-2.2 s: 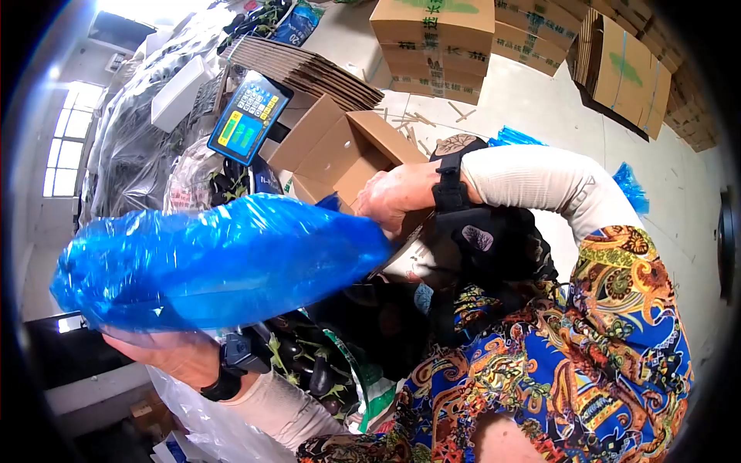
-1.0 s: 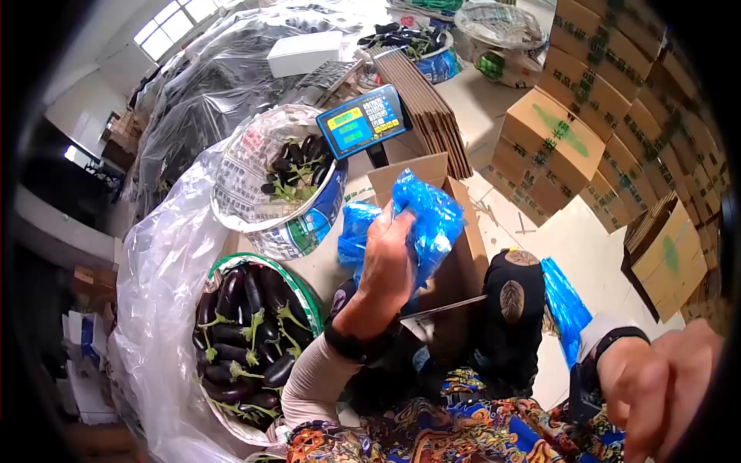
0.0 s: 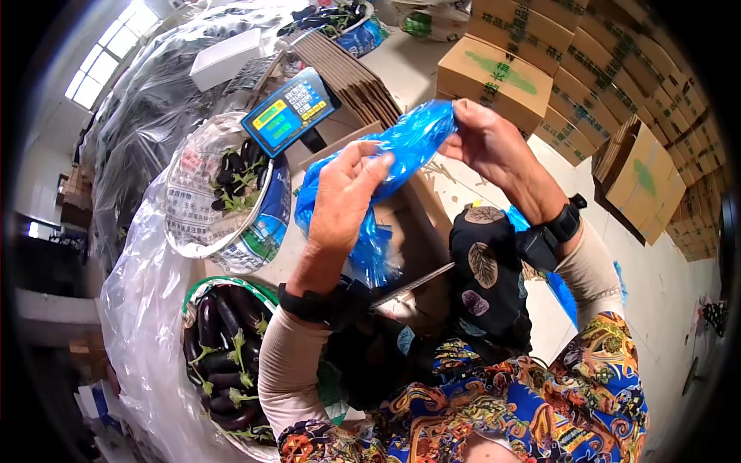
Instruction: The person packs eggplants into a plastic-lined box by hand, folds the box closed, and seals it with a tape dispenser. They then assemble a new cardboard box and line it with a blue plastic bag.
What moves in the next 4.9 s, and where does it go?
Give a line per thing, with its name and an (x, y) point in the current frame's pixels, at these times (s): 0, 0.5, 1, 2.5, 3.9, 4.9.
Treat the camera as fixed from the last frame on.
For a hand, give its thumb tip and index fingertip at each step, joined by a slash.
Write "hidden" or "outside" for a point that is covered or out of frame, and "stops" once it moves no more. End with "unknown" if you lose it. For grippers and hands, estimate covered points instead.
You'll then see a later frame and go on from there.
blue plastic bag: (388, 168) (442, 157) (406, 165) (385, 145) (399, 210) (375, 209)
left hand: (388, 154)/(392, 153) (407, 173)/(392, 152) (340, 115)/(344, 118) (387, 112)/(350, 83) (410, 301)/(412, 300) (278, 168)/(289, 169)
right hand: (456, 101)/(452, 110) (490, 95)/(480, 104) (472, 126)/(468, 139) (419, 132)/(412, 122) (483, 130)/(478, 128) (441, 116)/(434, 124)

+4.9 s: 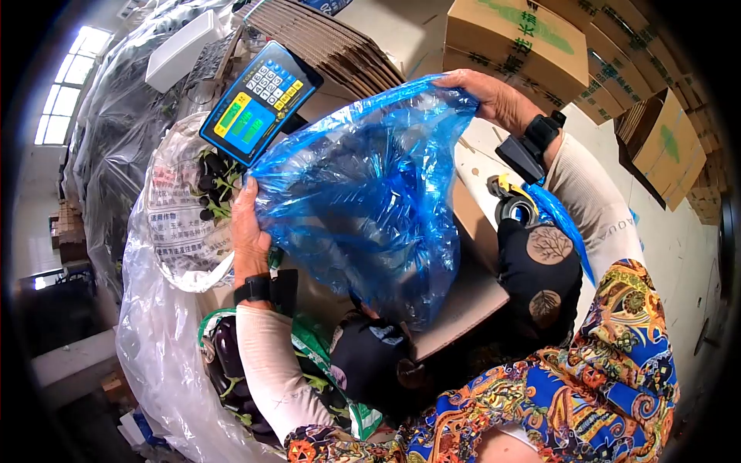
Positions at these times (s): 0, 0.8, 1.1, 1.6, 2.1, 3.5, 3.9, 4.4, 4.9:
blue plastic bag: (370, 197) (367, 181) (340, 179) (359, 189) (382, 236) (382, 198) (393, 208) (403, 218) (404, 226)
left hand: (252, 177)/(264, 173) (298, 276)/(291, 259) (357, 261)/(354, 230) (336, 281)/(334, 272) (379, 361)/(380, 355) (338, 277)/(339, 266) (343, 292)/(345, 273) (356, 295)/(360, 280) (352, 296)/(358, 278)
right hand: (431, 80)/(423, 90) (498, 151)/(500, 137) (433, 174)/(392, 167) (450, 160)/(445, 155) (522, 217)/(514, 211) (483, 206)/(478, 194) (482, 209)/(476, 200) (476, 183)/(464, 172) (479, 204)/(478, 202)

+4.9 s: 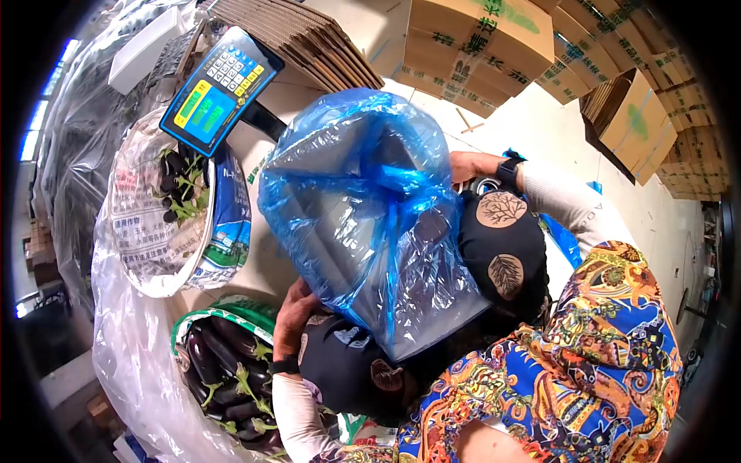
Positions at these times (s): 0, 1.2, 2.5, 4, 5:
blue plastic bag: (370, 214) (359, 206) (348, 189) (339, 210) (339, 210)
large purple eggplant: hidden hidden (190, 377) (196, 358) (139, 359)
left hand: (321, 291)/(326, 271) (296, 265)/(307, 258) (284, 363)/(281, 353) (217, 370)/(192, 370) (143, 375)/(153, 338)
right hand: (447, 187)/(446, 186) (461, 119)/(454, 115) (353, 235)/(347, 230) (355, 233)/(345, 228) (247, 313)/(238, 290)

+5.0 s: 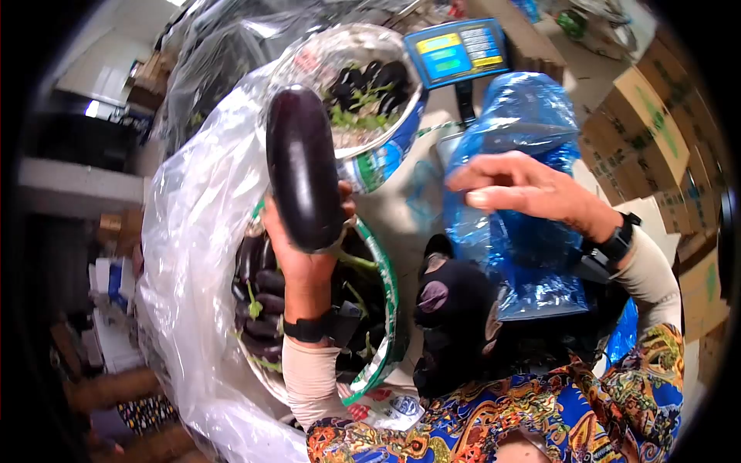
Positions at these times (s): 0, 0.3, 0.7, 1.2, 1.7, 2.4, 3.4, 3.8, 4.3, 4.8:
large purple eggplant: (304, 168) (511, 73) (585, 111) (595, 150) (524, 200) hidden hidden hidden hidden hidden
long-stemmed purple eggplant: (290, 268) (290, 268) (290, 268) (290, 268) (290, 268) (290, 268) (290, 268) (303, 268) (313, 269) (295, 221)
left hand: (268, 191)/(321, 169) (491, 113)/(458, 63) (575, 169)/(522, 89) (521, 182)/(516, 164) (434, 206)/(435, 195) (326, 279)/(311, 267) (283, 379)/(281, 380) (318, 267)/(294, 258) (316, 258)/(298, 240) (251, 212)/(269, 174)
right hand: (478, 206)/(458, 190) (529, 133)/(479, 81) (597, 144)/(547, 105) (617, 131)/(571, 124) (522, 186)/(516, 188) (506, 221)/(506, 206) (514, 216)/(504, 194) (512, 206)/(509, 195) (492, 202)/(490, 190) (436, 218)/(428, 191)

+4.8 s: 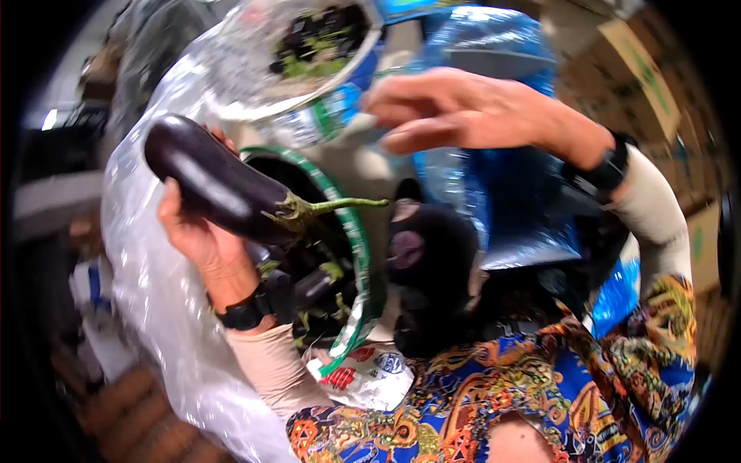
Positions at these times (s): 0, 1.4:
left hand: (167, 181)/(190, 132) (367, 213)/(372, 198)
right hand: (397, 151)/(386, 120) (509, 161)/(505, 150)

